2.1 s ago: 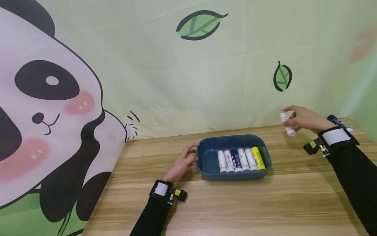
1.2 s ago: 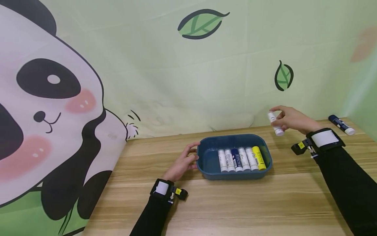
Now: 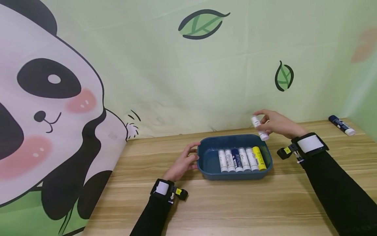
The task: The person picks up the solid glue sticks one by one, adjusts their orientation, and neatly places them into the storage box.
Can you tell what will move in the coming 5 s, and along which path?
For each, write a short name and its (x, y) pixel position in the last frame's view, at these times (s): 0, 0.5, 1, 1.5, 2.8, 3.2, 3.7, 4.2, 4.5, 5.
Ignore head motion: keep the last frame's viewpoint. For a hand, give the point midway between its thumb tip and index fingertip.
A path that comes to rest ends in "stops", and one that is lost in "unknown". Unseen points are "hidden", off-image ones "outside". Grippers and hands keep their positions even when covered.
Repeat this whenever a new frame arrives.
white glue stick: (260, 128) (251, 131) (244, 133) (237, 136) (223, 145) (222, 151) (219, 155) (219, 160) (219, 162) (217, 164)
right hand: (247, 122) (238, 124) (232, 126) (226, 129) (213, 139) (211, 145) (209, 149) (210, 155) stops

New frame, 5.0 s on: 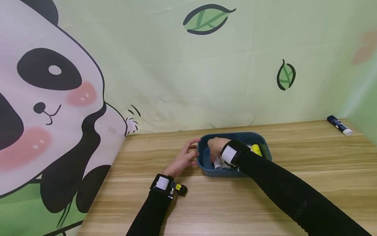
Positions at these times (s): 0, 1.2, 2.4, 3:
right hand: (208, 154) (208, 153) (211, 147) (239, 122)

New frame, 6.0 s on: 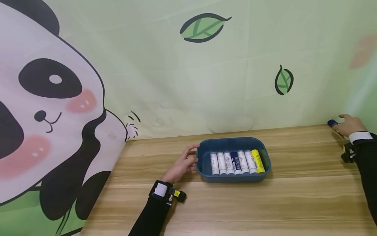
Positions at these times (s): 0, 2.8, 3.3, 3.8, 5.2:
dark blue glue stick with white end: (338, 128) (315, 128) (304, 127) (292, 126) (266, 128)
right hand: (324, 120) (299, 121) (290, 120) (279, 119) (253, 120)

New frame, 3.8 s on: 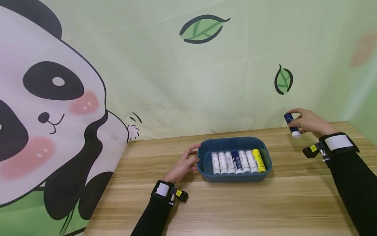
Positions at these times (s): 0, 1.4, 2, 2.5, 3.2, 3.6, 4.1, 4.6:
dark blue glue stick with white end: (292, 125) (266, 127) (251, 131) (240, 136) (228, 143) (222, 148) (217, 153) (214, 157)
right hand: (279, 118) (253, 120) (239, 124) (229, 130) (217, 136) (212, 142) (207, 147) (204, 150)

